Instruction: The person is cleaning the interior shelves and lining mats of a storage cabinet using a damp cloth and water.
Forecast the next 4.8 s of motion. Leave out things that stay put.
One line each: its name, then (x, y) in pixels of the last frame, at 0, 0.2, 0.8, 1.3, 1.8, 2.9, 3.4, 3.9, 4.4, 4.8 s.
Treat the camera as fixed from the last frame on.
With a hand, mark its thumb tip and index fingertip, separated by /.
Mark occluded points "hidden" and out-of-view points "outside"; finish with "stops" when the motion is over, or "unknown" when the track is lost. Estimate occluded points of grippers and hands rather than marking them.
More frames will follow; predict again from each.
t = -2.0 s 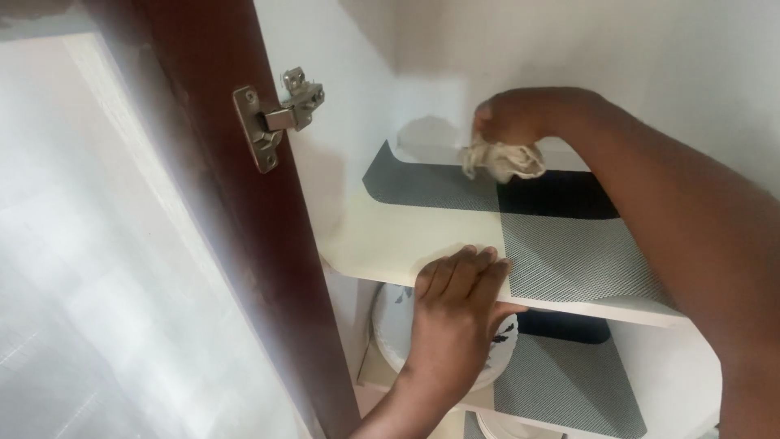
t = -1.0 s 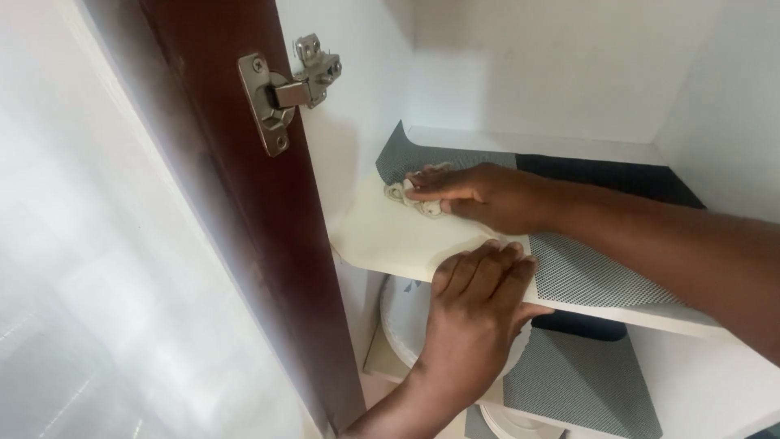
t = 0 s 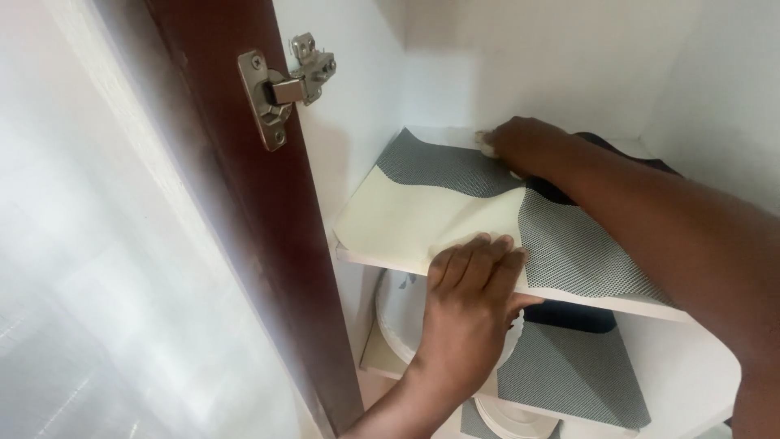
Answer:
beige cleaning cloth: (486, 144) (513, 116) (627, 147) outside outside outside outside outside outside outside
black, grey and cream shelf mat: (522, 201) (522, 201) (522, 201) (553, 222) (700, 265) (508, 331) outside outside outside outside
left hand: (544, 295)/(520, 250) (547, 294)/(524, 252) (541, 294)/(535, 256) (514, 258)/(519, 244) (623, 241)/(650, 259) (449, 434)/(465, 425) outside/(416, 438) outside (455, 415)/(460, 397) (448, 403)/(448, 395)
right hand: (487, 148)/(496, 148) (528, 126)/(519, 116) (641, 150)/(633, 143) outside outside outside/(627, 435) outside outside outside outside

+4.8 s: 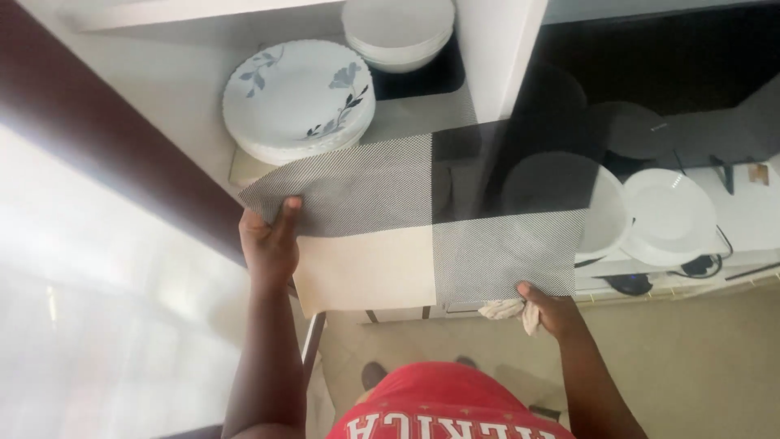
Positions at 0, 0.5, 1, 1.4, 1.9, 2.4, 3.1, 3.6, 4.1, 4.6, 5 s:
beige cleaning cloth: (512, 312) (491, 311) (484, 316) (484, 273) (447, 255) (436, 257) outside outside outside outside outside
black, grey and cream shelf mat: (433, 224) (430, 231) (397, 256) (340, 275) (326, 251) (300, 257) (261, 238) (245, 176) (237, 160) (252, 195) (245, 210)
left hand: (295, 201)/(297, 197) (308, 189)/(305, 189) (319, 176)/(314, 183) (312, 201)/(313, 203) (282, 186)/(284, 218) (252, 184)/(256, 214) (248, 197)/(255, 188) (220, 104)/(216, 120) (203, 97)/(204, 124) (238, 147)/(224, 164) (247, 169)/(242, 173)
right hand: (524, 286)/(523, 270) (500, 283)/(493, 266) (487, 291)/(474, 284) (491, 268)/(481, 253) (450, 251)/(449, 222) (430, 247)/(434, 201) outside outside (136, 8)/outside outside outside

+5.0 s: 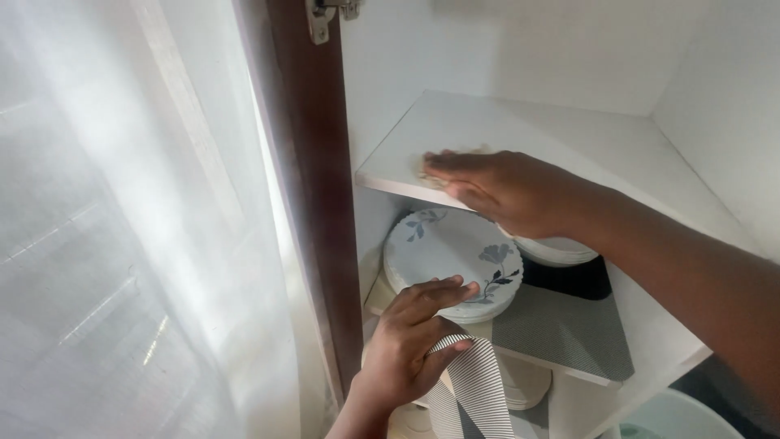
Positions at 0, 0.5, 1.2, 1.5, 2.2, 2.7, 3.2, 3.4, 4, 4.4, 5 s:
beige cleaning cloth: (431, 171) (342, 197) (396, 145) (367, 189) (354, 187) (388, 174) (494, 189) (617, 210) (657, 192) (579, 201) (471, 233)
black, grey and cream shelf mat: (466, 390) (447, 377) (498, 345) (477, 352) (481, 414) (502, 422) (486, 420) (497, 421) (497, 389) (470, 357) (462, 344)
left hand: (471, 346)/(455, 341) (454, 317)/(433, 317) (515, 279)/(490, 272) (482, 282)/(495, 262) (489, 404)/(501, 388) (500, 408)/(504, 398) (490, 405)/(490, 384) (496, 395)/(497, 374) (481, 321)/(483, 317) (465, 241)/(444, 264) (444, 252)/(442, 251)
right hand: (454, 193)/(429, 165) (364, 207)/(337, 197) (412, 157)/(401, 137) (390, 198)/(363, 184) (378, 227)/(342, 200) (426, 210)/(389, 185) (484, 242)/(462, 208) (600, 252)/(593, 221) (675, 207)/(670, 182) (589, 214)/(584, 192) (420, 199)/(393, 189)

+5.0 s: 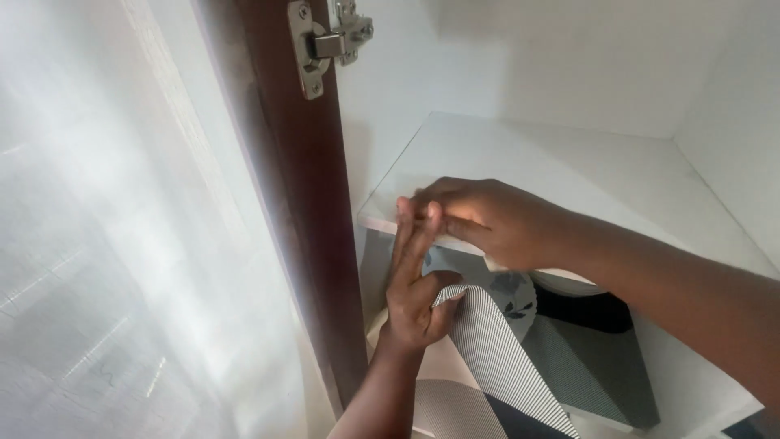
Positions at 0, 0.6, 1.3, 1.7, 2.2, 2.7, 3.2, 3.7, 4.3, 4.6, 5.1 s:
beige cleaning cloth: (492, 261) (416, 138) (396, 163) (447, 191) (430, 132) (426, 117) (473, 130) (576, 175) (640, 164) stops
black, grey and cream shelf mat: (481, 378) (500, 339) (493, 349) (490, 348) (494, 328) (493, 321) (491, 353) (487, 381) (650, 395) (656, 393) (632, 372)
left hand: (463, 279)/(461, 276) (487, 272)/(472, 289) (485, 281)/(478, 289) (491, 281)/(477, 291) (485, 277)/(479, 290) (483, 274)/(488, 280) (478, 271)/(485, 279) (472, 271)/(480, 272) (654, 306)/(612, 310) (733, 189)/(684, 149) (659, 176)/(652, 158)
right hand: (439, 224)/(410, 211) (428, 140)/(413, 131) (403, 177)/(397, 161) (442, 186)/(417, 175) (429, 135)/(428, 123) (430, 126)/(434, 124) (463, 127)/(467, 120) (547, 136)/(572, 132) (642, 371)/(635, 322) (702, 359)/(691, 322) (660, 332)/(649, 300)

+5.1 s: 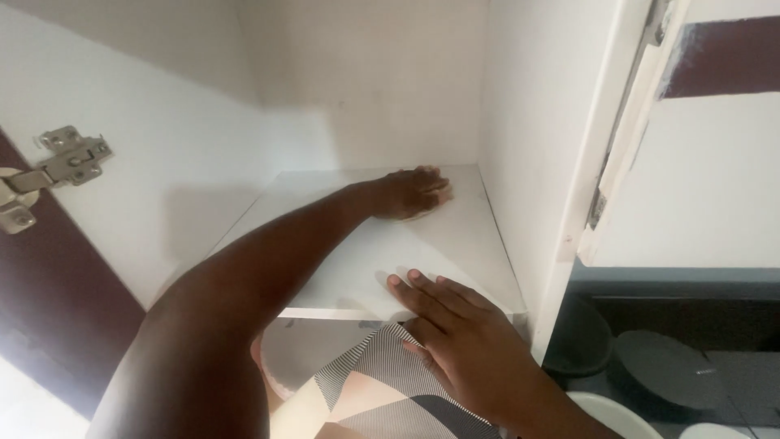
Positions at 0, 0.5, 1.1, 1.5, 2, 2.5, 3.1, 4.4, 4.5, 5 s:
beige cleaning cloth: (439, 193) (440, 196) (472, 182) (484, 188) (488, 251) (502, 333) (406, 263) (473, 249) (486, 279) (332, 222)
black, grey and cream shelf mat: (388, 393) (385, 398) (376, 378) (382, 391) outside outside outside outside outside outside
left hand: (445, 201)/(448, 184) (441, 205)/(447, 197) (466, 194)/(457, 191) (477, 206)/(470, 200) (499, 249)/(491, 240) (506, 337)/(524, 306) (402, 216)/(422, 221) (467, 259)/(484, 247) (468, 289)/(484, 266) (321, 231)/(326, 213)
right hand: (404, 351)/(404, 323) (406, 360)/(401, 323) (402, 349)/(401, 320) (404, 356)/(401, 323) (425, 420)/(421, 406) (467, 423)/(465, 414) (480, 431)/(466, 422) (477, 429)/(464, 421) (468, 430)/(464, 421) (477, 425)/(465, 412)

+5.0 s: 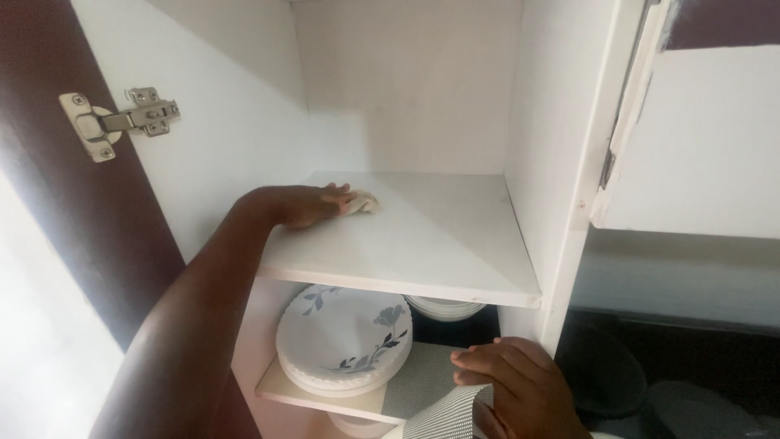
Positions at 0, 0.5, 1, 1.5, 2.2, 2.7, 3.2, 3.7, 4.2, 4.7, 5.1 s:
beige cleaning cloth: (360, 202) (420, 180) (508, 217) (455, 291) (325, 209) (363, 187) (454, 190) (415, 242) (318, 212) (340, 187) (341, 176)
black, grey and cream shelf mat: (448, 417) (450, 413) (446, 431) outside (434, 426) (427, 405) (433, 405) (432, 410) (417, 406) (410, 410) (419, 407)
left hand: (348, 206)/(355, 196) (430, 187)/(421, 182) (503, 228)/(509, 210) (438, 300)/(471, 284) (305, 214)/(320, 200) (361, 192)/(366, 181) (448, 191)/(455, 187) (396, 251)/(425, 235) (305, 212)/(316, 199) (331, 187)/(336, 176) (335, 177)/(322, 167)
right hand: (481, 397)/(470, 381) (471, 398)/(475, 387) (466, 396)/(472, 381) (462, 391)/(466, 374) (462, 392)/(466, 380) (461, 392)/(461, 367) (479, 398)/(476, 366) (480, 394)/(477, 371) (461, 378)/(464, 363) (456, 379)/(457, 362) (464, 394)/(463, 372)

